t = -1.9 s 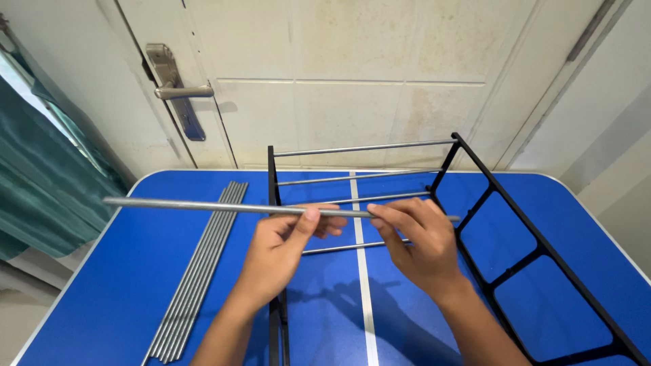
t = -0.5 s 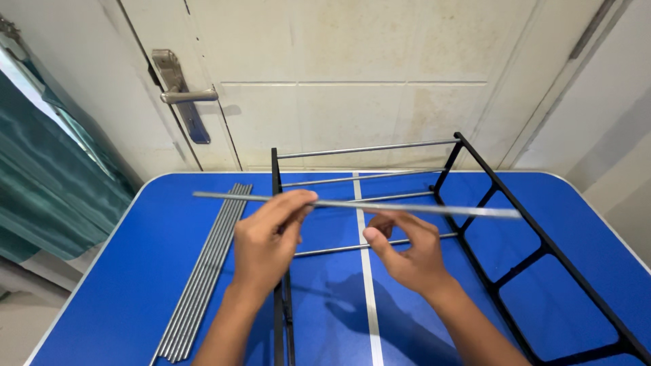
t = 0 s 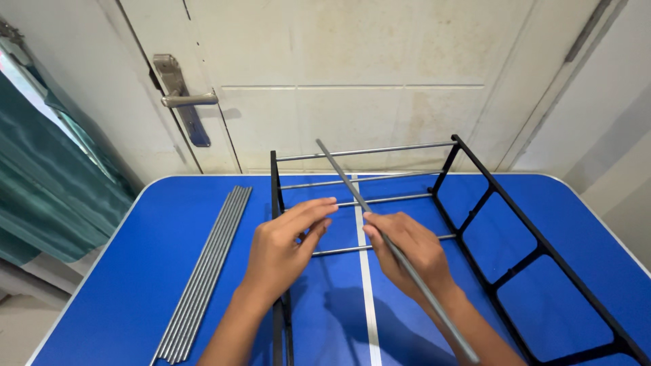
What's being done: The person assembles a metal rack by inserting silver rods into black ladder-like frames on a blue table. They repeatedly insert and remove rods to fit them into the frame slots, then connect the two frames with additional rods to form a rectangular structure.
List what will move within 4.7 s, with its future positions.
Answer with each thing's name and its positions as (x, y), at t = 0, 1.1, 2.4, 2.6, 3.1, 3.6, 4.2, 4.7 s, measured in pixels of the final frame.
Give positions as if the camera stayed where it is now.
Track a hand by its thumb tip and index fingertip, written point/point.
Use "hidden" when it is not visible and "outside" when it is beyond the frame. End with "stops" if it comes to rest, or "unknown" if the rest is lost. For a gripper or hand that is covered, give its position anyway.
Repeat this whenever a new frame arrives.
silver metal rod: (378, 226) (369, 243) (305, 196) (227, 165) (236, 257) (236, 259) (233, 255) (230, 257)
black ladder-like side frame: (281, 297) (281, 297) (281, 297) (281, 297) (281, 297) (281, 297) (281, 297) (274, 263)
left hand: (329, 222)/(334, 206) (367, 274)/(380, 243) (270, 199)/(267, 183) (226, 183)/(216, 173) (241, 253)/(233, 251) (239, 255)/(225, 243) (241, 250)/(220, 233) (287, 265)/(283, 249)
right hand: (367, 229)/(368, 215) (396, 194)/(381, 207) (382, 234)/(372, 219) (387, 229)/(378, 217) (400, 222)/(390, 207) (392, 221)/(383, 208) (371, 226)/(364, 219) (342, 259)/(339, 247)

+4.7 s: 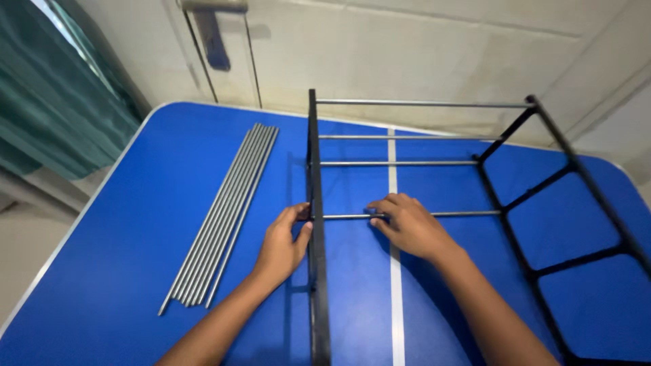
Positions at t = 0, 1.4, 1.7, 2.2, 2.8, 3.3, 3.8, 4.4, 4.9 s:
silver metal rod: (407, 215) (419, 237) (418, 236) (414, 234) (416, 233) (416, 229) (407, 226) (398, 224) (397, 224)
black ladder-like side frame: (318, 239) (323, 233) (325, 235) (316, 237) (311, 234) (302, 224) (293, 233) stops
left hand: (310, 222)/(307, 204) (321, 230)/(318, 222) (320, 228)/(317, 221) (314, 224)/(307, 218) (328, 236)/(327, 226) (331, 234)/(332, 220) (325, 227)/(325, 219) (316, 213)/(309, 224) (323, 228)/(315, 226)
right hand: (373, 224)/(370, 209) (327, 239)/(339, 235) (329, 240)/(341, 233) (331, 238)/(328, 230) (397, 181)/(400, 178) (562, 176)/(587, 158) (565, 162)/(572, 149) (560, 158)/(566, 143) (560, 156)/(566, 141)

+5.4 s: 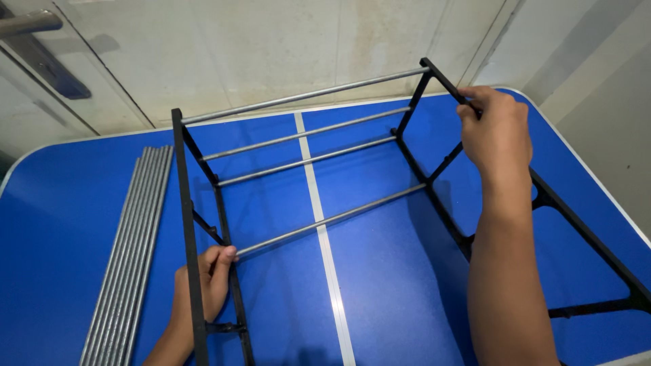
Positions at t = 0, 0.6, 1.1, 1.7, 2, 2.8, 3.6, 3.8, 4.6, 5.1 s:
silver metal rod: (328, 221) (322, 201) (329, 206) (391, 176) (476, 113) (268, 241) (253, 354) outside (242, 335) outside
left hand: (233, 248)/(232, 264) (206, 241)/(215, 268) (202, 241)/(217, 264) (191, 246)/(216, 254) (115, 243)/(152, 252) (198, 213)/(239, 192) (261, 267)/(259, 218) (245, 264)/(247, 228) (233, 268)/(216, 229) (151, 252)/(133, 237)
right hand: (462, 108)/(464, 89) (455, 94)/(463, 82) (447, 98)/(428, 108) (407, 138)/(394, 145) (552, 72)/(516, 85) (400, 145)/(362, 156) (299, 271)/(289, 262) (273, 313)/(250, 295) (342, 199)/(341, 181) (341, 237)/(322, 247)

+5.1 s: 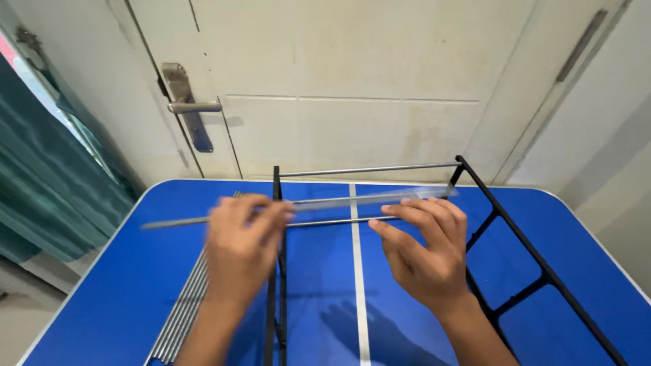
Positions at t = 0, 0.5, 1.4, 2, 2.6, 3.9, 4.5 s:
silver metal rod: (295, 207) (230, 231) (239, 263) (232, 262) (233, 263) (224, 270) (224, 270)
black ladder-like side frame: (275, 300) (275, 300) (275, 300) (275, 300) (275, 300) (276, 289) (264, 276)
left hand: (288, 218)/(286, 206) (232, 239)/(225, 236) (245, 260)/(232, 246) (240, 257)/(216, 239) (240, 256)/(237, 237) (288, 188)/(290, 181) (291, 192)/(296, 187)
right hand: (385, 228)/(376, 224) (371, 229)/(365, 223) (347, 276)/(341, 271) (347, 277)/(341, 273) (346, 275)/(340, 272) (343, 274)/(338, 269) (303, 178)/(303, 167)

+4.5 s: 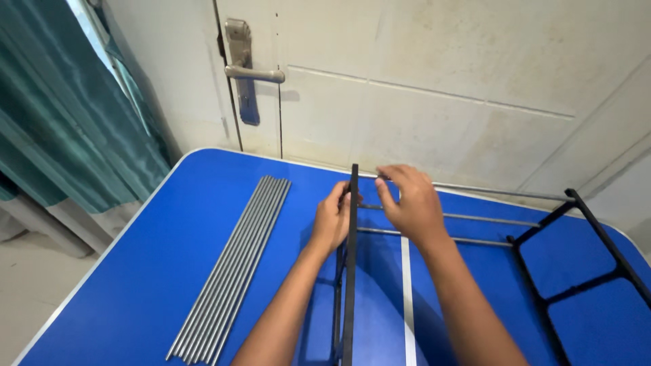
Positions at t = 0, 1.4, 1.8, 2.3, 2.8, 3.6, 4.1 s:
silver metal rod: (460, 188) (476, 192) (478, 195) (486, 197) (487, 202) (448, 187) (432, 172)
black ladder-like side frame: (348, 305) (355, 296) (360, 297) (331, 310) stops
left hand: (352, 191)/(356, 186) (357, 198)/(363, 191) (365, 199)/(367, 191) (349, 180)/(356, 172) (374, 191)/(375, 180) (330, 170)/(327, 183) (295, 166)/(301, 183)
right hand: (377, 181)/(380, 167) (377, 187)/(385, 175) (383, 193)/(383, 173) (522, 183)/(534, 165) (616, 237)/(609, 223) (564, 217)/(564, 206) (576, 192)/(569, 190)

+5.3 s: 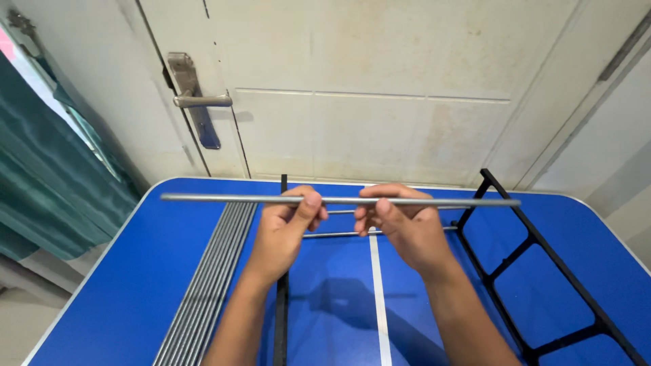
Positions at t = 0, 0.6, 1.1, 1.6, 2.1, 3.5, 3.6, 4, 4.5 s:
silver metal rod: (341, 200) (370, 203) (267, 210) (299, 199) (366, 182) (341, 221) (348, 218) (341, 177) (365, 225)
left hand: (313, 197)/(321, 213) (325, 203)/(325, 178) (306, 188)/(315, 171) (314, 192)/(349, 193) (303, 187)/(302, 172) (298, 189)/(298, 171) (298, 189)/(296, 170) (303, 190)/(281, 165) (357, 241)/(376, 214)
right hand: (384, 203)/(365, 195) (359, 208)/(356, 191) (330, 231)/(326, 198) (367, 205)/(366, 191) (399, 191)/(407, 179) (332, 231)/(334, 220) (338, 226)/(339, 215) (413, 170)/(394, 169) (378, 182)/(362, 190)

